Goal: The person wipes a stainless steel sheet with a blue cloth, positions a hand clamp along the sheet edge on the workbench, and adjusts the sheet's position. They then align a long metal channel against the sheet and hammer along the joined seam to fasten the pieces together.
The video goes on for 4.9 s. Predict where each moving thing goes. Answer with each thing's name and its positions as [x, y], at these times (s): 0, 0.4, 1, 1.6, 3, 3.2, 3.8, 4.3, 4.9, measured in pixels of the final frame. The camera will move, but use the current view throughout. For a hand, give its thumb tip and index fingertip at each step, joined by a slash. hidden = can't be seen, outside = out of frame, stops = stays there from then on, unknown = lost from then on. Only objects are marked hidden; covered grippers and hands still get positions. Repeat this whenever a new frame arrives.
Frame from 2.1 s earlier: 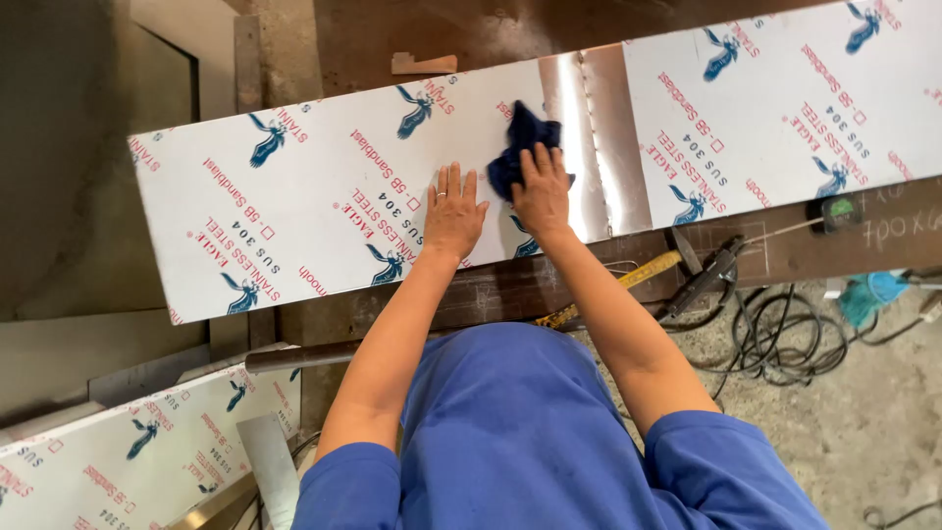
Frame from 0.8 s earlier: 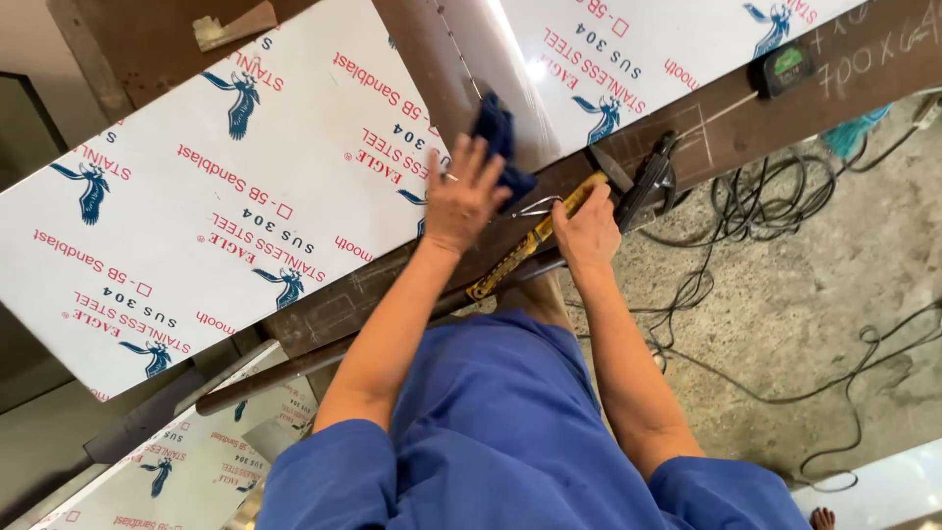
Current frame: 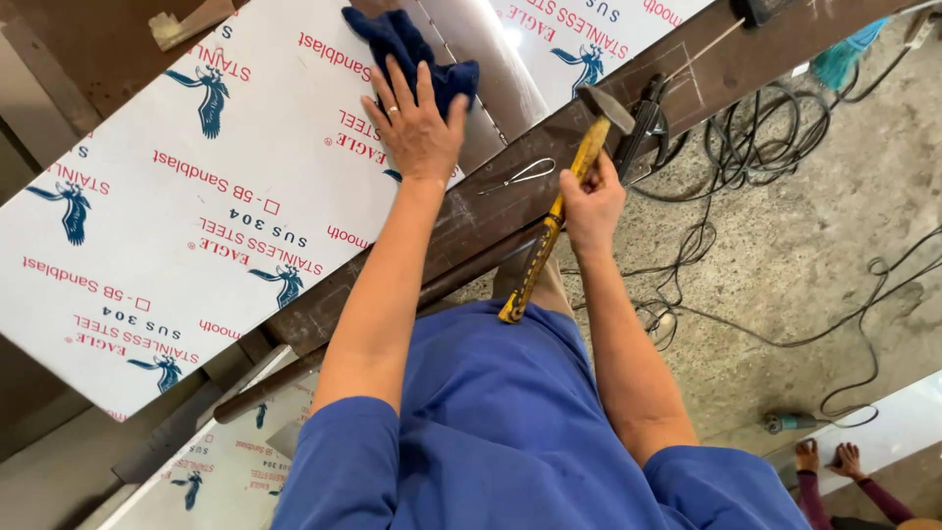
dark blue cloth: [412, 56] [453, 57] [475, 47] [460, 66] [417, 115] [413, 112] [354, 128] [488, 152] [348, 60]
yellow-handled hammer: [568, 188] [567, 193] [556, 186] [564, 199] [591, 208] [576, 214] [541, 233] [571, 235] [489, 240]
left hand: [466, 102]/[419, 65] [515, 110]/[456, 50] [523, 96]/[479, 42] [523, 116]/[459, 61] [494, 161]/[495, 136] [501, 145]/[503, 110] [438, 166]/[437, 130] [489, 180]/[499, 150] [364, 62]/[340, 24]
right hand: [567, 172]/[588, 144] [561, 176]/[576, 153] [560, 160]/[580, 138] [598, 156]/[590, 161] [568, 188]/[588, 160] [558, 186]/[563, 166] [498, 202]/[505, 195] [520, 201]/[524, 197] [431, 262]/[421, 249]

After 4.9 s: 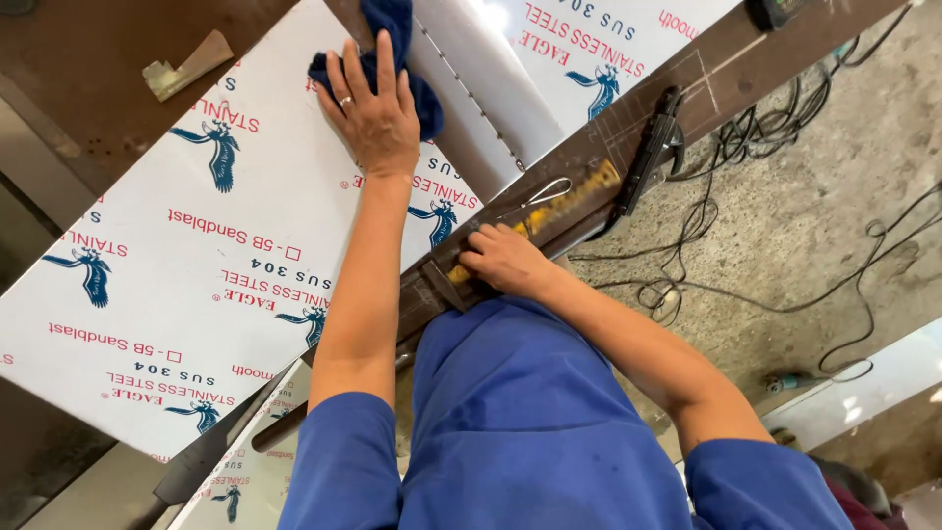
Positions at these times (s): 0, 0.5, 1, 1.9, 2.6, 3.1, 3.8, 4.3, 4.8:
dark blue cloth: [386, 71] [415, 99] [588, 122] [429, 92] outside [424, 36] stops
yellow-handled hammer: [515, 236] [518, 213] [491, 222] stops
black welding electrode holder: [652, 147] [652, 147] [652, 147] [652, 147] [652, 147] [617, 125] [624, 128] [528, 176] [495, 163]
left hand: [400, 71]/[376, 33] [434, 115]/[411, 87] [577, 150]/[580, 124] [436, 117]/[420, 79] [372, 2]/outside [417, 64]/[387, 22] [448, 47]/outside [426, 65]/[386, 14] [398, 87]/[355, 45]
right hand: [476, 270]/[466, 258] [490, 266]/[482, 248] [596, 238]/[601, 231] [464, 146]/[454, 103] [421, 75]/[417, 35] [591, 135]/[626, 126] [592, 163]/[611, 131] [510, 197]/[516, 168] [475, 185]/[478, 152]

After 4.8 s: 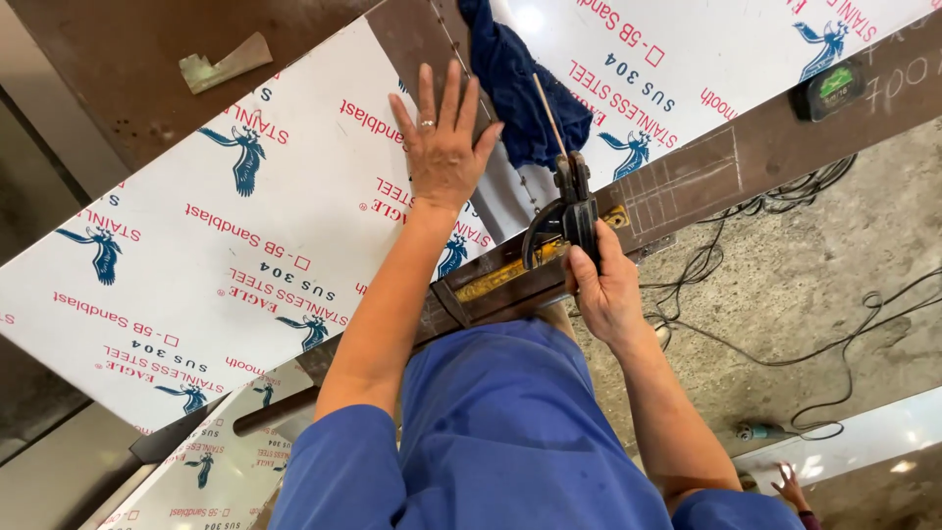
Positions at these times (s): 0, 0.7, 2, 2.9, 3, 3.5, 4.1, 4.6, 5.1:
black welding electrode holder: [578, 218] [584, 215] [545, 211] stops
left hand: [503, 125]/[475, 76] [537, 117]/[525, 61] [500, 221]/[514, 207] stops
right hand: [574, 249]/[581, 216] [585, 239]/[593, 208] [539, 226]/[547, 198] [540, 225]/[548, 205] stops

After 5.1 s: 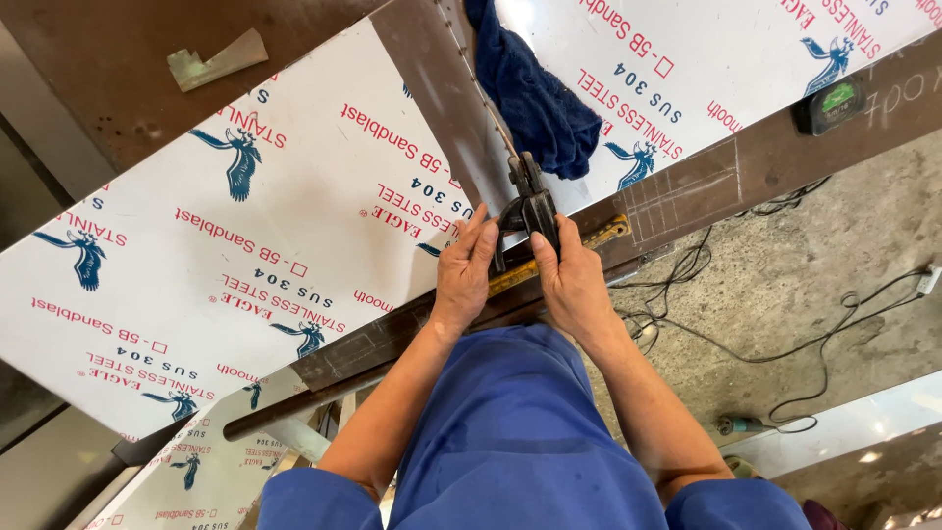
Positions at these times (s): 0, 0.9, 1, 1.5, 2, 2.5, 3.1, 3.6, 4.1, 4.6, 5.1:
black welding electrode holder: [536, 209] [535, 209] [535, 208] [537, 208] [539, 213] [528, 232] stops
left hand: [492, 232]/[506, 215] [488, 231]/[498, 215] [489, 231]/[496, 215] [491, 233]/[503, 228] [495, 233]/[507, 217] [486, 241]/[502, 222] [492, 241]/[501, 222] [491, 239]/[488, 214] [491, 241]/[486, 217] [490, 239]/[497, 218] [491, 242]/[499, 231]
right hand: [538, 236]/[549, 216] [535, 237]/[548, 217] [535, 237]/[548, 218] [539, 236]/[550, 215] [536, 240]/[548, 217] [523, 255]/[541, 225] [523, 243]/[538, 229] stops

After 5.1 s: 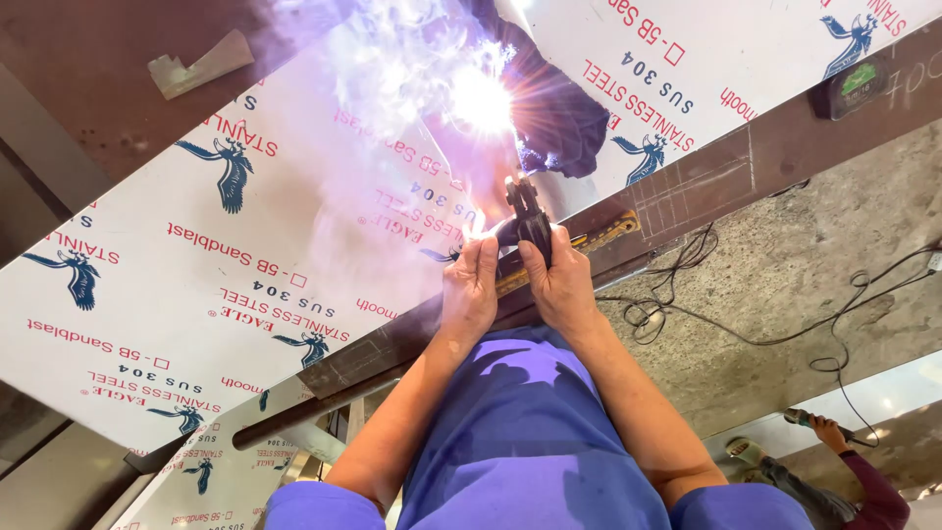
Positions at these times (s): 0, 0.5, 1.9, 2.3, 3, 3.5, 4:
black welding electrode holder: [530, 225] [533, 228] [533, 228] [532, 227] [532, 229] [531, 230] [586, 232]
left hand: [492, 244]/[499, 231] [492, 243]/[500, 223] [494, 243]/[501, 224] [492, 247]/[498, 232] [496, 245]/[500, 225] [492, 252]/[494, 246] [477, 73]/[510, 33]
right hand: [524, 242]/[538, 235] [525, 245]/[538, 235] [526, 244]/[538, 238] [527, 246]/[538, 237] [527, 246]/[537, 236] [526, 247]/[534, 237] [572, 247]/[575, 254]

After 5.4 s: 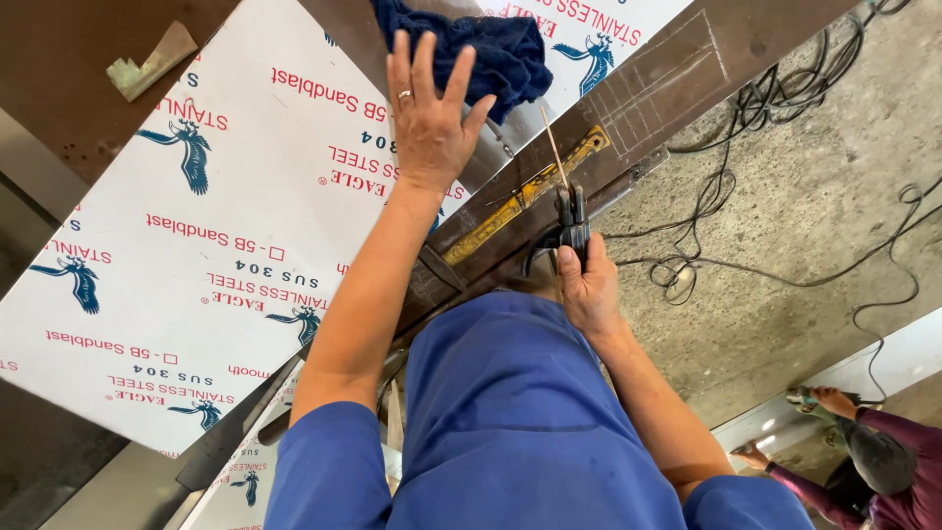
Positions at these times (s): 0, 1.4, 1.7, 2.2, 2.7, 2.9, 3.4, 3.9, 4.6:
dark blue cloth: [478, 56] [482, 45] [525, 133] [512, 78] [492, 47] [505, 68] [461, 15] outside [480, 51]
black welding electrode holder: [573, 236] [596, 227] [594, 225] [595, 221] [594, 217] [590, 217] [591, 211] [589, 210] [575, 221]
left hand: [495, 97]/[476, 57] [459, 78]/[442, 41] [508, 152]/[511, 124] [487, 105]/[487, 84] [460, 62]/[471, 31] [507, 105]/[494, 84] [459, 42]/[447, 21] [424, 14]/[415, 17] [475, 89]/[467, 71]
right hand: [562, 246]/[568, 251] [584, 240]/[587, 252] [582, 237]/[586, 251] [582, 235]/[584, 243] [582, 231]/[585, 243] [577, 231]/[581, 240] [581, 226]/[583, 230] [576, 228]/[579, 230] [564, 236]/[570, 238]

